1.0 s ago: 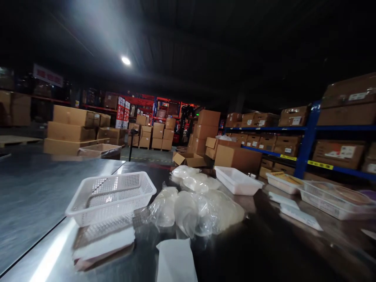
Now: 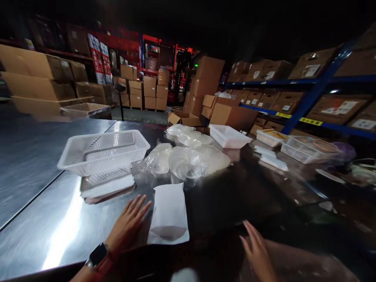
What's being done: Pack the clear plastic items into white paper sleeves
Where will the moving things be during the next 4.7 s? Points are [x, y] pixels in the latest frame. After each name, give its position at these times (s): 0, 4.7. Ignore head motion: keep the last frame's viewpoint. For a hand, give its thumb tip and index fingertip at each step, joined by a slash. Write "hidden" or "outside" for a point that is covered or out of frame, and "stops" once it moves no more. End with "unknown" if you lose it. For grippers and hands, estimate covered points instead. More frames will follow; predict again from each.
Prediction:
left hand: [142, 219]/[151, 207] [137, 234]/[150, 214]

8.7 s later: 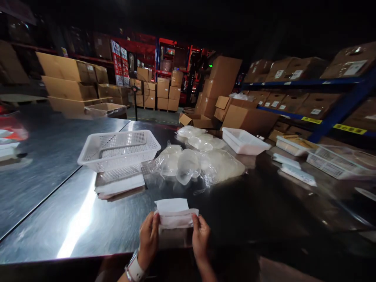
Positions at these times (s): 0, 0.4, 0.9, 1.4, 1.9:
white paper sleeve: [175, 214] [175, 216] [173, 218] [174, 226] [67, 179]
left hand: [158, 213]/[160, 224] [160, 209]/[162, 207] [160, 211]/[162, 223] unknown
right hand: [194, 214]/[190, 223] [191, 213]/[188, 225] [191, 218]/[189, 216] [190, 213]/[184, 207] [187, 186]/[185, 176]

